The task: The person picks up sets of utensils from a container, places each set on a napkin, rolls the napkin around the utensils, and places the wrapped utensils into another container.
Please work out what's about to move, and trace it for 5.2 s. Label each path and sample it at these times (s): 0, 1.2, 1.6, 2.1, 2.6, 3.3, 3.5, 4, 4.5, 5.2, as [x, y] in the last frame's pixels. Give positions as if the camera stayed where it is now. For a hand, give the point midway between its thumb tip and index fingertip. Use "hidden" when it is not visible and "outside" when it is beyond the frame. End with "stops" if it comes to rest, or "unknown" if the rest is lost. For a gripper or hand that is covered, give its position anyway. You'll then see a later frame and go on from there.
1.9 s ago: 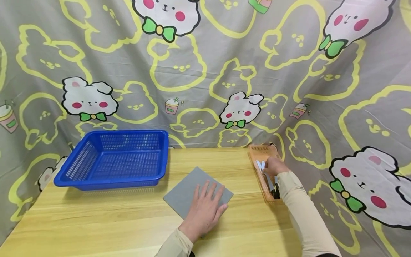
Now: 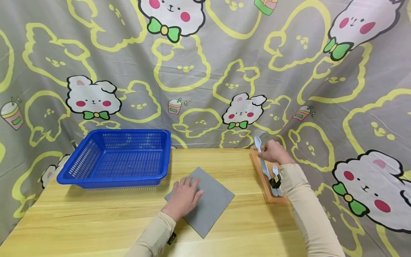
light blue plastic spoon: [261, 152] [213, 155] [204, 163] [198, 174] [196, 180] stops
left hand: [201, 187] [188, 198] stops
right hand: [265, 155] [216, 159] [206, 168] [199, 178] [197, 184] [196, 186] [197, 186] [196, 187] [196, 187] [202, 177]

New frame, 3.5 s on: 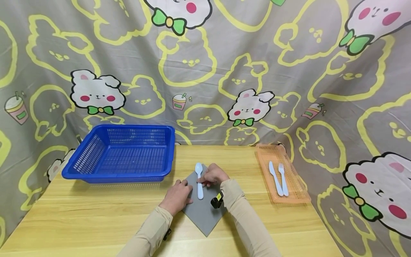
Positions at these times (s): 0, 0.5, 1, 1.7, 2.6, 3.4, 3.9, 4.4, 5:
left hand: [191, 199] [191, 199] [191, 199] [192, 196] [201, 180] [219, 190] [230, 197] [237, 206] [237, 206]
right hand: [201, 184] [200, 185] [200, 185] [206, 175] [223, 159] [266, 164] [278, 156] unknown

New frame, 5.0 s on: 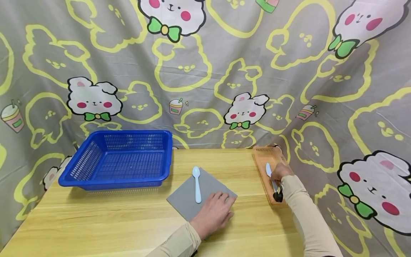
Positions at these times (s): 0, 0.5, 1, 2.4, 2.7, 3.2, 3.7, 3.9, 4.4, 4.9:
light blue plastic knife: [272, 178] [272, 177] [273, 171] [241, 153] [231, 154] [219, 162] [210, 170] [209, 173] [206, 178] [204, 181]
left hand: [235, 208] [233, 208] [227, 204] [196, 196] [192, 197] [190, 200] stops
right hand: [275, 182] [275, 181] [277, 168] [242, 155] [232, 156] [219, 163] [211, 171] [210, 174] [207, 179] [205, 183]

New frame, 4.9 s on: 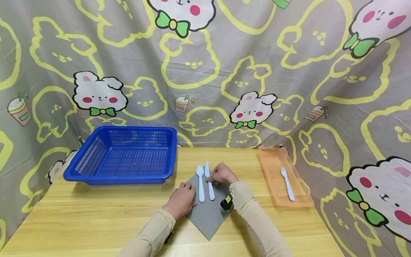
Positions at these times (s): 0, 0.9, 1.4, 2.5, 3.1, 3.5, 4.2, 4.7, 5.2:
light blue plastic fork: [288, 183] [288, 183] [288, 183] [288, 183] [288, 183] [288, 183] [287, 179] [287, 181] [287, 173]
left hand: [195, 200] [195, 200] [195, 199] [210, 184] [225, 195] [232, 204] [239, 214] [237, 214] [233, 210]
right hand: [209, 182] [208, 183] [209, 181] [238, 155] [275, 159] [290, 167] [290, 178] [288, 182] [289, 174]

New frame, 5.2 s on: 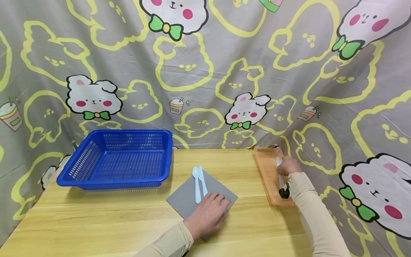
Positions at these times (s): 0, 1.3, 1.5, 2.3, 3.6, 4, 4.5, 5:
light blue plastic fork: [281, 172] [244, 156] [237, 158] [216, 170] [208, 181] [208, 181] [208, 176] [208, 176]
left hand: [229, 211] [201, 199] [197, 200] [191, 205] [191, 205] [191, 205] [192, 204] [191, 199]
right hand: [284, 173] [246, 157] [238, 158] [217, 171] [208, 183] [209, 183] [211, 184] [211, 220]

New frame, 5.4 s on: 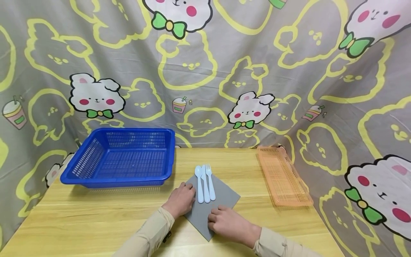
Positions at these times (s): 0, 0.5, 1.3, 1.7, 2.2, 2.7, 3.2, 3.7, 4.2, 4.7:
gray square napkin: [206, 204] [206, 204] [204, 204] [205, 204] [206, 196] [207, 191] [206, 190] [206, 190] [210, 191] [212, 191]
left hand: [193, 199] [193, 199] [193, 199] [194, 199] [195, 196] [196, 192] [194, 190] [194, 188] [211, 190] [214, 193]
right hand: [212, 228] [215, 233] [213, 218] [217, 212] [218, 200] [216, 190] stops

